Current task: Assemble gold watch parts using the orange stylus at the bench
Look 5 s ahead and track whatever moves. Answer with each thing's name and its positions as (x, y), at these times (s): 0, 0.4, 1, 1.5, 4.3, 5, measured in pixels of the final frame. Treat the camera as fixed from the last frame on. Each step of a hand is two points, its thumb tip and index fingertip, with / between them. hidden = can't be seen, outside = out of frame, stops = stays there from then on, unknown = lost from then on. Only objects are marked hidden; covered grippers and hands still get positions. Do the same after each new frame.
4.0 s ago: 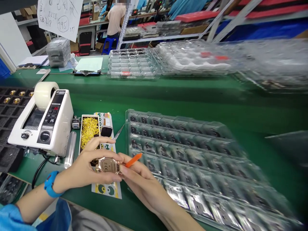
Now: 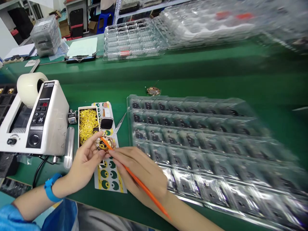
orange stylus: (133, 176) (120, 183) (160, 173) (127, 163) (141, 171) (147, 156)
gold watch case: (104, 143) (102, 144) (101, 155) (107, 155) (109, 162) (110, 160)
left hand: (107, 149)/(106, 132) (102, 150)/(105, 134) (107, 155)/(108, 150) (106, 162)/(114, 142) (110, 162)/(99, 167) (113, 161)/(112, 163)
right hand: (117, 158)/(107, 155) (116, 168)/(102, 160) (135, 158)/(123, 162) (116, 151)/(113, 154) (118, 169)/(110, 166) (118, 154)/(120, 162)

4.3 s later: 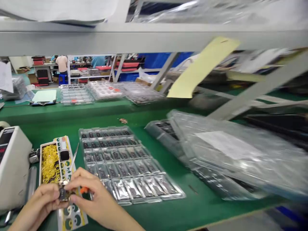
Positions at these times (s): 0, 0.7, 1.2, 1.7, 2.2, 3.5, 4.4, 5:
orange stylus: (84, 190) (88, 177) (89, 176) (88, 178) (88, 181) (79, 201) (79, 205) (79, 206)
gold watch case: (63, 192) (66, 190) (68, 187) (68, 188) (66, 189) (63, 191) stops
watch case back: (64, 191) (70, 187) (68, 188) (68, 189) (66, 189) (63, 190) stops
left hand: (62, 190)/(58, 202) (68, 190)/(69, 193) (68, 197)/(72, 174) (69, 199)/(73, 177) (72, 190)/(71, 180) (68, 187)/(66, 184) (65, 194)/(68, 187) (65, 196)/(67, 188)
right hand: (70, 195)/(64, 194) (71, 182)/(75, 190) (69, 187)/(75, 192) (69, 186)/(74, 193) (69, 185)/(72, 194) (69, 186)/(64, 186) (68, 189)/(67, 189) (69, 191)/(67, 190)

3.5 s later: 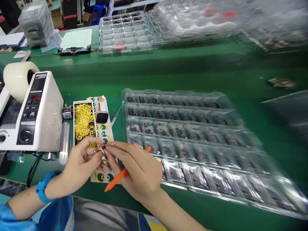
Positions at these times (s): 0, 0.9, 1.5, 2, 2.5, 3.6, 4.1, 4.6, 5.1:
orange stylus: (126, 171) (124, 173) (124, 174) (127, 178) (144, 168) (130, 158) (131, 155) (132, 152) (132, 149)
gold watch case: (102, 153) (102, 155) (101, 154) (103, 156) (98, 157) (101, 149) (104, 150) (107, 151) (110, 152)
watch case back: (102, 152) (102, 154) (101, 153) (103, 155) (98, 157) (101, 149) (104, 150) (107, 151) (110, 152)
left hand: (110, 152)/(104, 146) (102, 155)/(106, 149) (102, 157)/(105, 151) (103, 158)/(106, 152) (106, 156)/(98, 154) (92, 148)/(108, 140) (16, 166)/(40, 159) (18, 170)/(25, 183) (106, 153)/(100, 166)
right hand: (109, 150)/(104, 149) (108, 153)/(107, 153) (110, 155)/(107, 154) (110, 157)/(109, 156) (119, 150)/(111, 150) (110, 148)/(113, 165) unknown

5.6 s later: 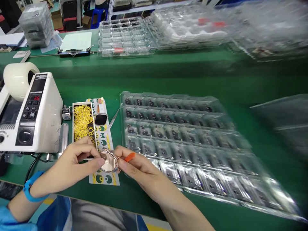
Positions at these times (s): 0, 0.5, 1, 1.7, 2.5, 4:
orange stylus: (129, 158) (128, 157) (132, 156) (131, 160) (137, 65) hidden
gold watch case: (109, 161) (108, 161) (110, 159) (101, 169) (130, 76) hidden
watch case back: (109, 161) (108, 161) (111, 158) (102, 168) hidden hidden
left hand: (104, 158)/(100, 170) (103, 158)/(101, 169) (99, 153)/(90, 158) (125, 188)/(126, 167) (99, 148)/(98, 146) (95, 173)/(100, 175)
right hand: (118, 159)/(117, 170) (119, 157)/(116, 169) (120, 157)/(118, 169) (116, 165)/(107, 170) (117, 73)/(123, 76) (90, 112)/(96, 108)

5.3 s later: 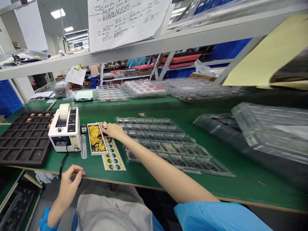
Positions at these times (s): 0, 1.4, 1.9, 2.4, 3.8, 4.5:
orange stylus: (105, 128) hidden hidden hidden (142, 143) (133, 134)
gold watch case: hidden (51, 120) (41, 112) (104, 136) (112, 146) (115, 153)
left hand: (81, 170)/(83, 173) (52, 119)/(50, 119) (43, 110)/(42, 110) (106, 134)/(106, 133) (111, 145)/(115, 140) (112, 151)/(120, 149)

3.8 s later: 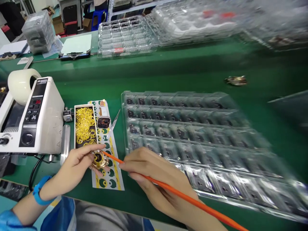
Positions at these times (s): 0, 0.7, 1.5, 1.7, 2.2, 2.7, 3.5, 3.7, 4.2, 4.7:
orange stylus: (166, 187) (147, 156) (167, 154) (177, 168) (122, 175) (122, 162) (120, 178) (182, 170) (214, 178) (124, 159)
gold watch case: (99, 159) (103, 171) (100, 160) (97, 161) (101, 158) (104, 158) (82, 145) (86, 148) (96, 152) (102, 154)
watch case back: hidden hidden hidden hidden hidden hidden hidden hidden (199, 178) (106, 156)
left hand: (98, 156)/(107, 146) (99, 165)/(113, 164) (108, 165)/(109, 153) (107, 163)/(103, 156) (102, 162)/(107, 150) (103, 166)/(112, 149) (88, 147)/(83, 138) (92, 151)/(87, 141) (99, 157)/(100, 146) (107, 163)/(107, 170)
right hand: (130, 170)/(117, 170) (129, 157)/(121, 161) (159, 147)/(135, 149) (155, 158)/(133, 164) (112, 159)/(108, 159) (114, 159)/(111, 165) (117, 164)/(107, 164) (172, 160)/(163, 160) (197, 178)/(208, 185) (106, 162)/(118, 168)

